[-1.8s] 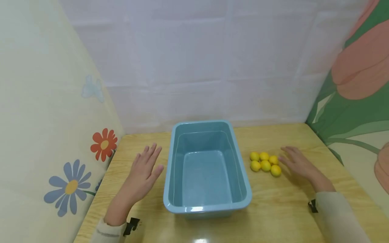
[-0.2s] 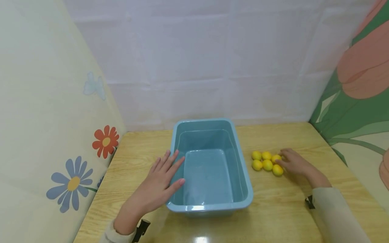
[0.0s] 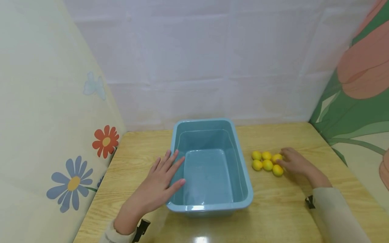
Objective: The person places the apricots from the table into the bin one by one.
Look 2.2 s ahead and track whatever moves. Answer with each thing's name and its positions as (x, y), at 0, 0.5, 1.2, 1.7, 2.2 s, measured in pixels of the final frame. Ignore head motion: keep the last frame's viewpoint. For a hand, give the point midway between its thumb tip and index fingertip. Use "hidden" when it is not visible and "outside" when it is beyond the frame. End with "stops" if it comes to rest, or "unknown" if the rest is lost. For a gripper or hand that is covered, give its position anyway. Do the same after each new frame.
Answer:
small yellow apricot: (277, 159) (277, 151) (269, 146) (257, 142) (239, 148)
right hand: (271, 157) (271, 151) (263, 146) (251, 144) (233, 149)

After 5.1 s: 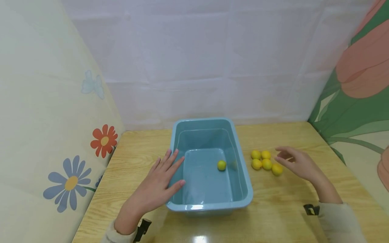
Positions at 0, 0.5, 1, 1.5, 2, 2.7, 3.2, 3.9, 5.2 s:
small yellow apricot: (277, 169) (277, 169) (277, 169) (277, 169) (277, 168) (278, 163) (276, 158) (271, 157) (247, 155)
right hand: (269, 154) (272, 158) (271, 165) (270, 169) (270, 170) (270, 164) (268, 159) (264, 158) (240, 156)

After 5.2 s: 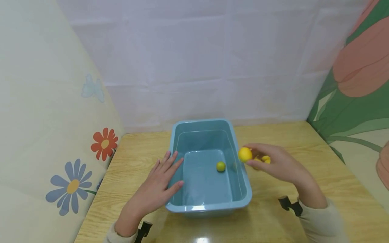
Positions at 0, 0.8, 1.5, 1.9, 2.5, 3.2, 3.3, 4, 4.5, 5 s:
small yellow apricot: (245, 155) (233, 157) (211, 203) (211, 203) (211, 203) hidden hidden hidden hidden hidden
right hand: (239, 156) (226, 158) (232, 154) (243, 148) (253, 149) (260, 153) (261, 153) (264, 156) (264, 159) (264, 161)

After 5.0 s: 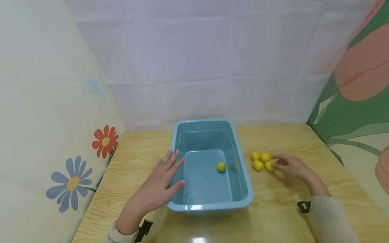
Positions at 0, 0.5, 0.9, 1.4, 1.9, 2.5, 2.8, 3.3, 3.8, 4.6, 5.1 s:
small yellow apricot: (270, 166) (269, 165) (269, 166) (270, 164) (270, 158) (268, 153) (265, 152) (257, 153) (248, 153) (233, 155) (214, 192)
right hand: (264, 162) (264, 165) (263, 166) (265, 164) (265, 158) (262, 153) (259, 153) (250, 154) (240, 154) (224, 159) (223, 159)

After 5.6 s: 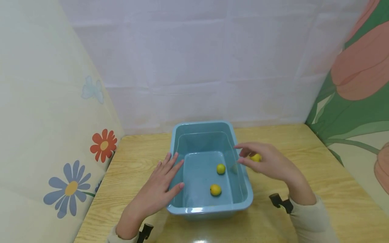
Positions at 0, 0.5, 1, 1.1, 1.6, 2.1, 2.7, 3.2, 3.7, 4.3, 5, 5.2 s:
small yellow apricot: (265, 159) (265, 159) (265, 159) (265, 159) (265, 159) (265, 159) (265, 159) (265, 158) (264, 159) (266, 156) (266, 151) (265, 150)
right hand: (230, 155) (240, 149) (249, 147) (251, 147) (258, 147) (261, 150) (261, 155) (260, 158) (259, 159) (261, 157) (259, 151) (258, 150)

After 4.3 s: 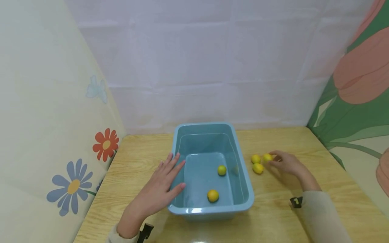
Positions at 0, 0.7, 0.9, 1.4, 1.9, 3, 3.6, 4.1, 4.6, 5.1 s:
small yellow apricot: (267, 158) (267, 153) (266, 151) (262, 150) (260, 150) (241, 157) (232, 161) (227, 185) stops
right hand: (262, 159) (260, 153) (259, 152) (256, 151) (253, 151) (233, 158) (224, 162) (224, 161) (232, 157) (243, 151)

